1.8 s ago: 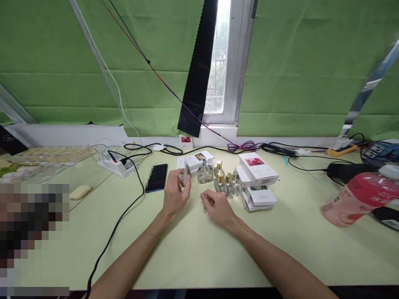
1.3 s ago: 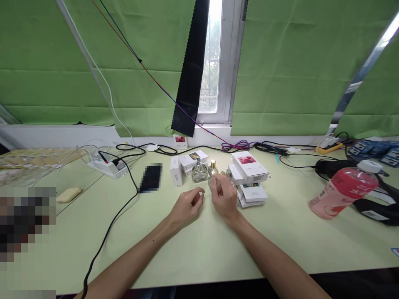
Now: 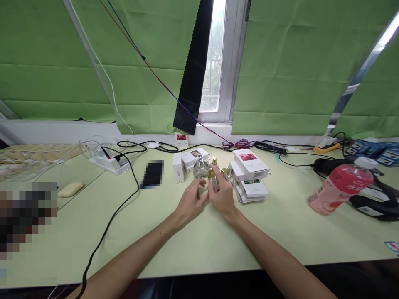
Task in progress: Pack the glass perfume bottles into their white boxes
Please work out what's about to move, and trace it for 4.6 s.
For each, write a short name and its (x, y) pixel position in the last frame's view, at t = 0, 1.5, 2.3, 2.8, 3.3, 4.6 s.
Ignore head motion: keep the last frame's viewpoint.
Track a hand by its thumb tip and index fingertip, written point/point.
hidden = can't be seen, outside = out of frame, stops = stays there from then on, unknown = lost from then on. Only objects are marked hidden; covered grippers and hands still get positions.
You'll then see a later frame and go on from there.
white box with red flower picture: (251, 163) (251, 163) (251, 163) (251, 163) (247, 161) (236, 158)
left hand: (208, 192)/(207, 187) (209, 199)/(213, 202) (209, 199)/(214, 196) (211, 199)/(214, 202) (211, 201)/(212, 208) (213, 201)/(214, 207)
right hand: (212, 181)/(211, 164) (212, 181)/(206, 169) (212, 181)/(206, 171) (228, 171)/(222, 164) (241, 162)/(249, 154) (233, 162)/(249, 153)

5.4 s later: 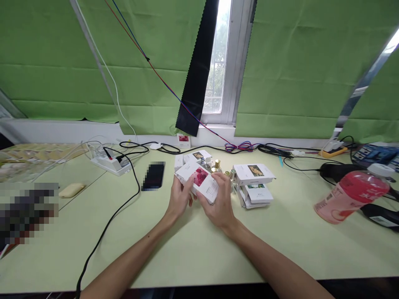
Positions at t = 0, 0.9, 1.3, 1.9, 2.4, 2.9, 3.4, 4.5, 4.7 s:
white box with red flower picture: (198, 179) (198, 186) (198, 186) (198, 186) (201, 188) (199, 186) (195, 183) stops
left hand: (193, 175)/(191, 173) (198, 183)/(190, 167) (198, 182)/(190, 168) (198, 182)/(191, 172) (201, 186)/(195, 176) (198, 183)/(196, 174) (193, 180)/(191, 174) stops
right hand: (201, 193)/(210, 175) (208, 187)/(210, 171) (212, 187)/(211, 171) (216, 186)/(211, 169) (216, 183)/(212, 168) (219, 183)/(215, 168) (218, 185)/(214, 166) (210, 188)/(207, 169) (212, 186)/(208, 170)

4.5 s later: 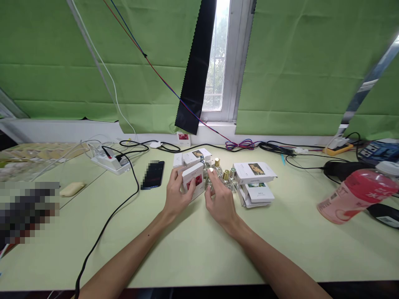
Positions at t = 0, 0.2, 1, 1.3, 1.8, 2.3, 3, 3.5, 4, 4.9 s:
clear gold-capped perfume bottle: (211, 179) (211, 181) (211, 171) stops
pinkish gold-capped perfume bottle: (226, 178) (226, 178) (224, 182) (224, 181) (223, 182) (222, 184) (218, 186) (216, 187) (213, 191) (212, 194)
left hand: (194, 178)/(194, 168) (194, 178)/(194, 168) (188, 176)/(196, 177) (187, 176)/(196, 180) (184, 174)/(193, 180) (190, 177)/(192, 180) (194, 180)/(196, 180) (192, 176)/(198, 175) (192, 176)/(198, 175) (194, 178)/(197, 171)
right hand: (209, 187)/(206, 168) (211, 186)/(207, 169) (229, 171)/(227, 165) (227, 174)/(224, 167) (226, 173)/(224, 168) (223, 173)/(223, 168) (217, 173)/(221, 172) (212, 176)/(217, 179) (208, 184)/(208, 183) (205, 191)/(204, 186)

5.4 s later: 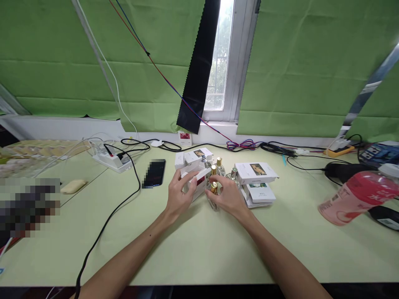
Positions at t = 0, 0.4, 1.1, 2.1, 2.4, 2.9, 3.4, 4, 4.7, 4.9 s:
left hand: (195, 178)/(199, 173) (197, 180)/(201, 175) (198, 182)/(201, 176) (195, 182)/(196, 176) (196, 182)/(191, 177) (195, 179)/(186, 179) (192, 174)/(184, 180) (192, 175)/(187, 174) (191, 175)/(189, 172) (190, 175)/(189, 172)
right hand: (208, 191)/(207, 181) (208, 190)/(208, 181) (209, 195)/(212, 186) (209, 193)/(215, 193) (209, 192)/(215, 191) (209, 191)/(215, 191) (209, 191)/(216, 192) (211, 190)/(217, 193) (212, 186)/(216, 180) (213, 185)/(216, 178)

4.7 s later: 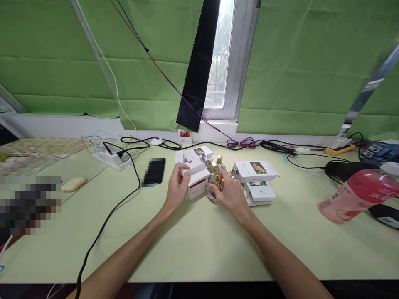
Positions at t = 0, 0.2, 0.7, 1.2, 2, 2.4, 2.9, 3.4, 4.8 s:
white box with red flower picture: (198, 182) (197, 182) (197, 182) (197, 182) (201, 186) (206, 191) (210, 194) stops
pinkish gold-capped perfume bottle: (215, 187) (215, 187) (215, 185) (216, 184) (227, 171) (229, 172) (227, 173) (219, 177) (215, 178)
left hand: (191, 174)/(189, 170) (190, 173)/(189, 170) (189, 173)/(188, 170) (189, 173)/(188, 171) (194, 177)/(194, 173) (201, 180)/(202, 179) (206, 185)/(206, 180) stops
right hand: (212, 184)/(216, 179) (213, 184)/(216, 177) (215, 181)/(216, 175) (216, 179)/(218, 170) (232, 169)/(242, 160) (234, 173)/(248, 163) (234, 177)/(251, 166) (227, 179)/(238, 164) (222, 177)/(226, 161)

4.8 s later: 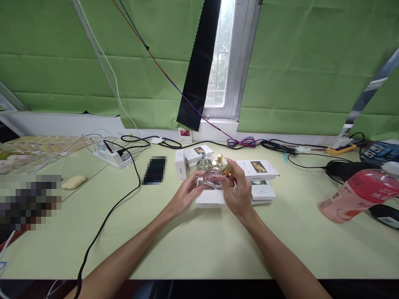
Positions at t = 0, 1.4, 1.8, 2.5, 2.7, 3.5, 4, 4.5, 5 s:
pinkish gold-capped perfume bottle: (214, 177) (212, 178) (216, 174) (222, 172) (222, 173) stops
left hand: (204, 184)/(207, 177) (201, 187)/(206, 177) (200, 178)/(205, 169) (221, 207)/(209, 170) (221, 206)/(208, 174) (217, 200)/(208, 173) (219, 197)/(208, 177) (217, 198)/(208, 180) (218, 199)/(207, 184)
right hand: (222, 175)/(226, 159) (218, 177)/(219, 161) (223, 172)/(228, 157) (227, 166)/(234, 159) (224, 168)/(232, 161) (220, 171)/(228, 164) (219, 171)/(228, 166) (217, 172)/(225, 168) (216, 172)/(225, 168)

